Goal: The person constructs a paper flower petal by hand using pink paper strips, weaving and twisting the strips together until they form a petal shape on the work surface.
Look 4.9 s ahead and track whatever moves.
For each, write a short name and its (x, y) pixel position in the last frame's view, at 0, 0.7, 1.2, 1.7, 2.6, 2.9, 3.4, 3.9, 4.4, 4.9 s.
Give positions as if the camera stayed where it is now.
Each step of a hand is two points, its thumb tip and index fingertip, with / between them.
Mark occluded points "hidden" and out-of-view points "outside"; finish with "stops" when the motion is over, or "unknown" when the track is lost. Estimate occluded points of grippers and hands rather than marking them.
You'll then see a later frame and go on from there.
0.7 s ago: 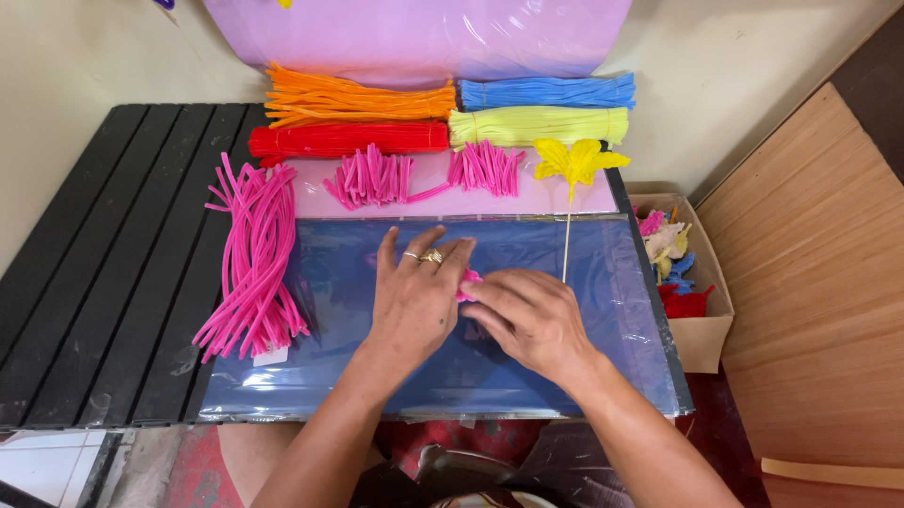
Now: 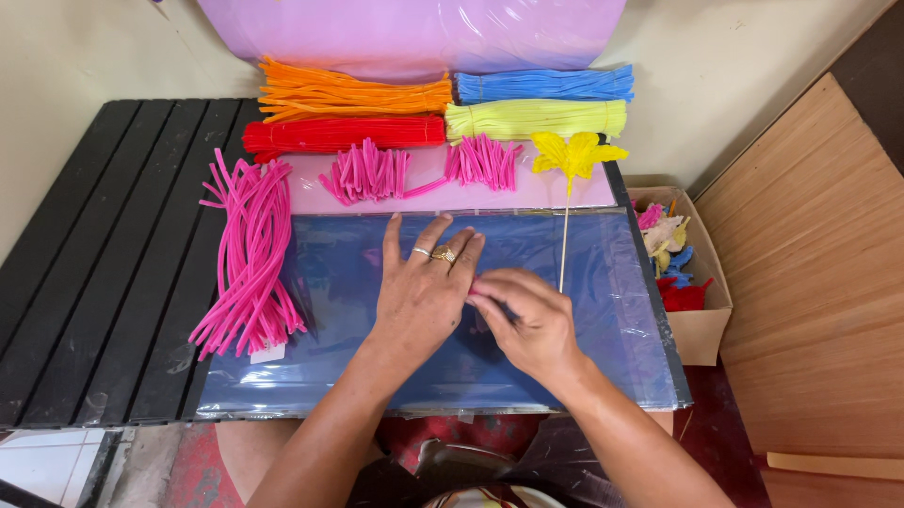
pink pipe-cleaner petal: (473, 289) (479, 291) (478, 291) (480, 293) (490, 286) (491, 290) (486, 295) (486, 306) (474, 291) (461, 254)
left hand: (466, 273)/(479, 237) (476, 281)/(480, 238) (475, 279)/(481, 237) (476, 283)/(482, 235) (488, 291)/(504, 294) (482, 291)/(489, 302) (483, 300)/(486, 313) (479, 307)/(488, 315) (477, 298)/(486, 309) (468, 291)/(459, 285)
right hand: (469, 293)/(467, 283) (477, 294)/(473, 290) (485, 299)/(479, 299) (481, 304)/(474, 295) (496, 281)/(491, 271) (490, 284)/(493, 294) (478, 290)/(477, 301) (473, 301)/(457, 276) (484, 282)/(467, 263) (496, 270)/(494, 238)

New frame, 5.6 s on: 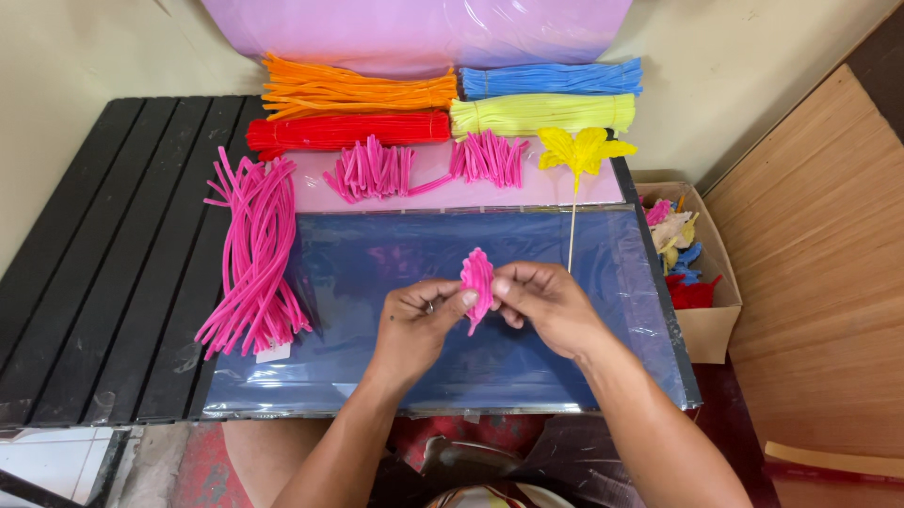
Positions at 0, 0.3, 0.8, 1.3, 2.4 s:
pink pipe-cleaner petal: (477, 284) (488, 271) (490, 292) (488, 288) (472, 257)
left hand: (483, 292)/(484, 288) (476, 300)/(479, 272) (483, 304)/(493, 325) (482, 308)/(494, 323) (496, 291)/(483, 288)
right hand: (494, 284)/(487, 290) (488, 281)/(488, 288) (477, 290)/(463, 287) (477, 280)/(481, 256) (466, 299)/(469, 312)

